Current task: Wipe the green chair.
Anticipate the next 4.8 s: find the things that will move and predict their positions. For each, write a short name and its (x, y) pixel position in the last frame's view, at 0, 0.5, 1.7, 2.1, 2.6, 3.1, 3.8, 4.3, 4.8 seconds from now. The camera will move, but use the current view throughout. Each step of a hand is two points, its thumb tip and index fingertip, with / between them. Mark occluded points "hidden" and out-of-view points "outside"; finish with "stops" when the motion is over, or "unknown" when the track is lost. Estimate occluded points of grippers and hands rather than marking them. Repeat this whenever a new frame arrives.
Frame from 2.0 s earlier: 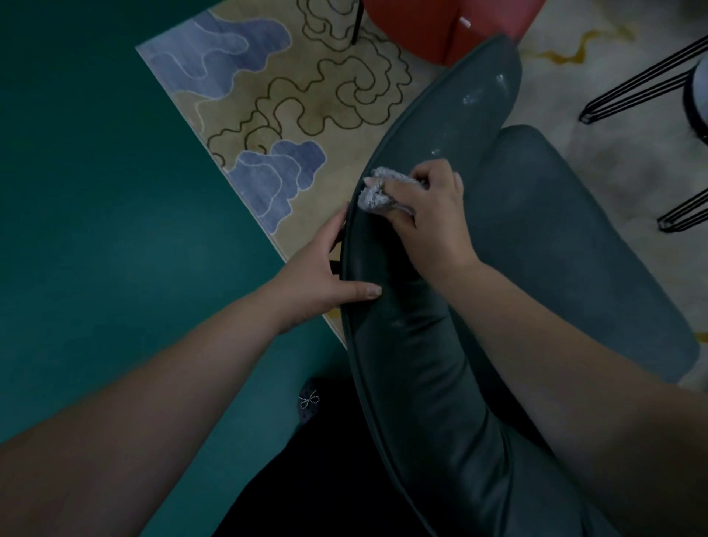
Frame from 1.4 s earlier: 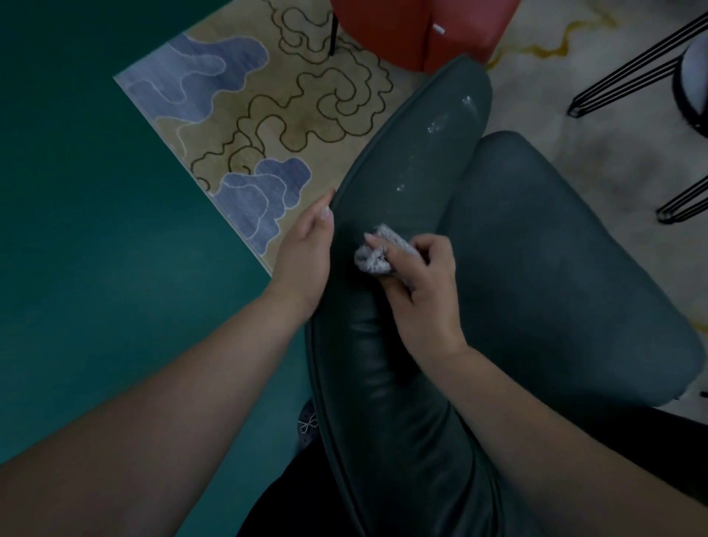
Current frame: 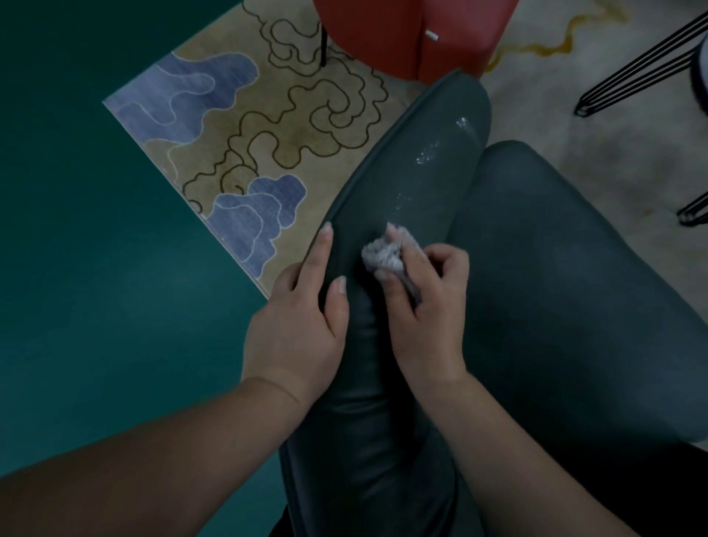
gray cleaning cloth: (387, 255) (410, 196) (389, 245) (419, 217) (443, 166) (431, 154) (368, 189) (411, 187) (485, 176)
left hand: (343, 280)/(332, 222) (347, 284)/(331, 223) (343, 284)/(329, 222) (343, 284)/(330, 222) (344, 285)/(332, 220) (344, 284)/(331, 221) (341, 281)/(327, 220) (349, 267)/(348, 205) (432, 135)/(433, 82)
right hand: (382, 267)/(396, 223) (397, 207)/(433, 168) (385, 259)/(397, 215) (407, 228)/(425, 202) (432, 169)/(453, 150) (422, 161)/(436, 140) (361, 199)/(367, 168) (402, 195)/(419, 170) (477, 176)/(481, 168)

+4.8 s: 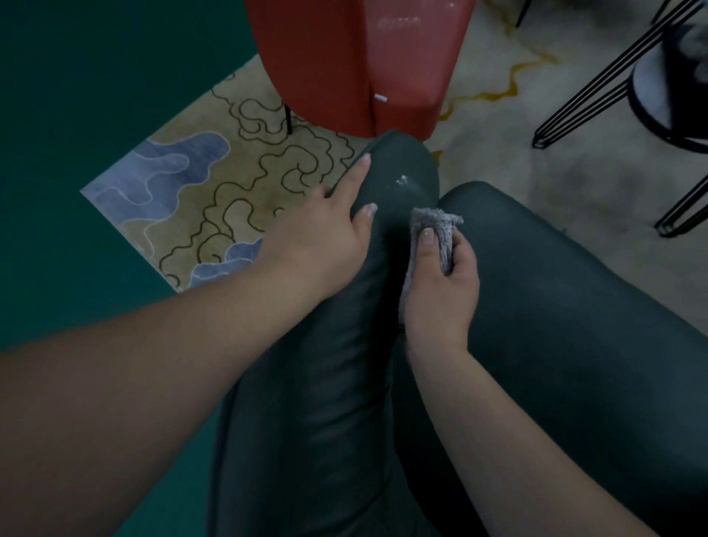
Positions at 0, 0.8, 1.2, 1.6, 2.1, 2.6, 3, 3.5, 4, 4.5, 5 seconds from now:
gray cleaning cloth: (435, 231) (421, 154) (414, 170) (403, 162) (412, 144) (412, 163) (416, 159) (377, 318) (383, 357) (87, 374) outside
left hand: (370, 199)/(363, 147) (366, 199)/(361, 145) (354, 199)/(341, 151) (350, 198)/(339, 156) (351, 200)/(337, 157) (347, 200)/(338, 156) (342, 199)/(338, 156) (342, 193)/(336, 152) (247, 361)/(246, 300) outside outside
right hand: (425, 233)/(430, 222) (415, 159)/(430, 133) (408, 180)/(429, 141) (399, 172)/(414, 135) (406, 150)/(420, 124) (402, 173)/(416, 145) (409, 171)/(423, 149) (372, 336)/(389, 283) (375, 373)/(392, 329) (65, 397)/(111, 386) outside

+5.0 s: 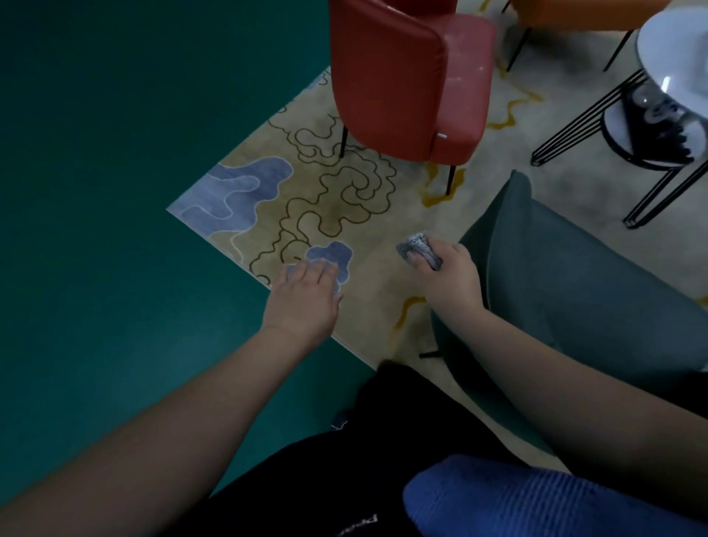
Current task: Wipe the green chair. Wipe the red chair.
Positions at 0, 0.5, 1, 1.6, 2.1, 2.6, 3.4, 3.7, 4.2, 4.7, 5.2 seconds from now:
gray cleaning cloth: (418, 249) (428, 154) (474, 91) (534, 55) (583, 12) outside outside outside outside outside outside
left hand: (338, 288)/(333, 258) (355, 187)/(353, 169) (405, 114)/(408, 96) (465, 58)/(473, 48) (509, 21)/(514, 12) outside outside outside outside outside outside
right hand: (415, 253)/(420, 262) (421, 153)/(422, 149) (470, 91)/(469, 86) (530, 47)/(535, 56) (583, 3)/(587, 10) outside outside outside outside outside outside

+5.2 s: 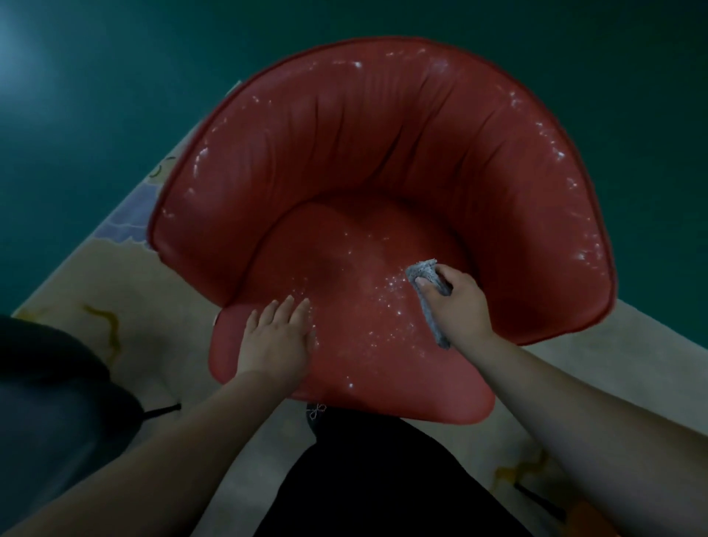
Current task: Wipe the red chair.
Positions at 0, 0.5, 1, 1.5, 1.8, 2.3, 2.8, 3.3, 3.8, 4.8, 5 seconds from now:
gray cleaning cloth: (426, 278) (353, 280) (300, 274) (289, 287) (293, 270) (292, 290) (301, 322) (298, 316) (309, 325) (290, 356) (295, 340)
left hand: (311, 328)/(304, 295) (288, 310)/(279, 285) (278, 307)/(269, 288) (273, 310)/(262, 291) (275, 312)/(264, 295) (279, 325)/(268, 307) (277, 341)/(264, 323) (273, 353)/(259, 333) (267, 362)/(251, 342) (273, 372)/(257, 350) (271, 375)/(256, 353)
right hand: (421, 276)/(428, 267) (348, 284)/(354, 267) (304, 277)/(298, 260) (295, 290)/(286, 274) (296, 274)/(290, 257) (299, 293)/(289, 277) (309, 323)/(297, 307) (304, 321)/(296, 303) (314, 330)/(306, 312) (295, 360)/(285, 342) (300, 345)/(293, 326)

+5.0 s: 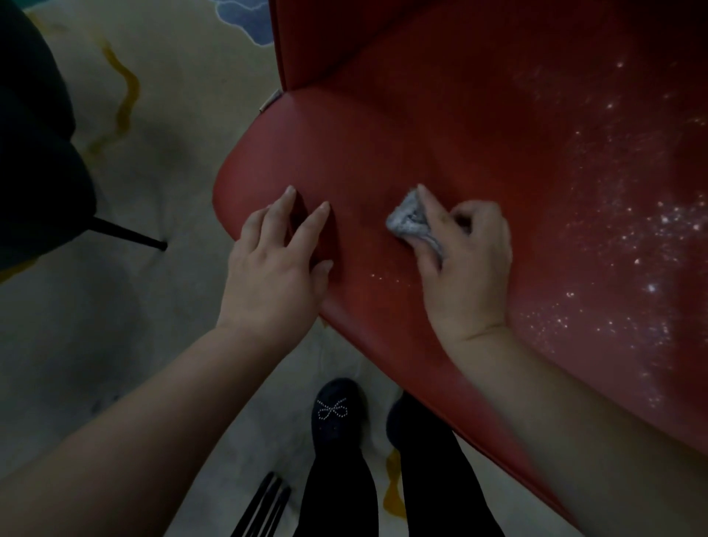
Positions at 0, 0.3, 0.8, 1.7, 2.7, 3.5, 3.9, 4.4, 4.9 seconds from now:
gray cleaning cloth: (410, 219) (371, 240) (385, 223) (519, 159) (469, 132) (531, 64) (509, 16) (482, 9) (517, 61)
left hand: (324, 261)/(318, 202) (321, 266)/(313, 204) (321, 269)/(312, 202) (389, 218)/(398, 165) (396, 189)/(391, 135) (455, 112)/(451, 67) (454, 111)/(452, 64) (462, 111)/(452, 69) (485, 118)/(476, 77)
right hand: (412, 236)/(425, 186) (374, 252)/(377, 203) (389, 235)/(392, 189) (517, 171)/(541, 122) (470, 145)/(484, 92) (536, 74)/(543, 34) (509, 25)/outside (487, 15)/outside (525, 71)/(526, 29)

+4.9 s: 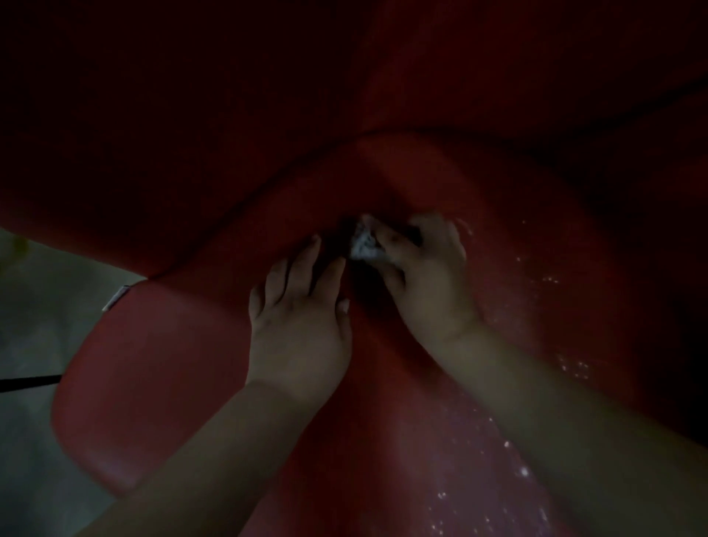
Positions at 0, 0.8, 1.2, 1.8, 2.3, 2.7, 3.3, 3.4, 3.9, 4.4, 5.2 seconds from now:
gray cleaning cloth: (367, 242) (447, 252) (431, 221) (352, 213) (397, 212) (509, 219) (519, 284) (542, 250) (526, 285) (496, 299) (509, 337)
left hand: (342, 303)/(332, 256) (390, 286)/(388, 234) (384, 290)/(383, 243) (308, 319)/(286, 272) (341, 319)/(326, 270) (432, 289)/(430, 240) (448, 297)/(451, 248) (446, 299)/(454, 253) (410, 316)/(423, 269) (389, 370)/(403, 322) (411, 393)/(425, 344)
right hand: (376, 252)/(371, 213) (455, 263)/(460, 223) (437, 234)/(441, 193) (355, 219)/(359, 179) (404, 221)/(412, 196) (513, 232)/(520, 203) (521, 298)/(532, 259) (540, 262)/(556, 222) (522, 298)/(540, 257) (493, 313)/(531, 266) (511, 352)/(526, 312)

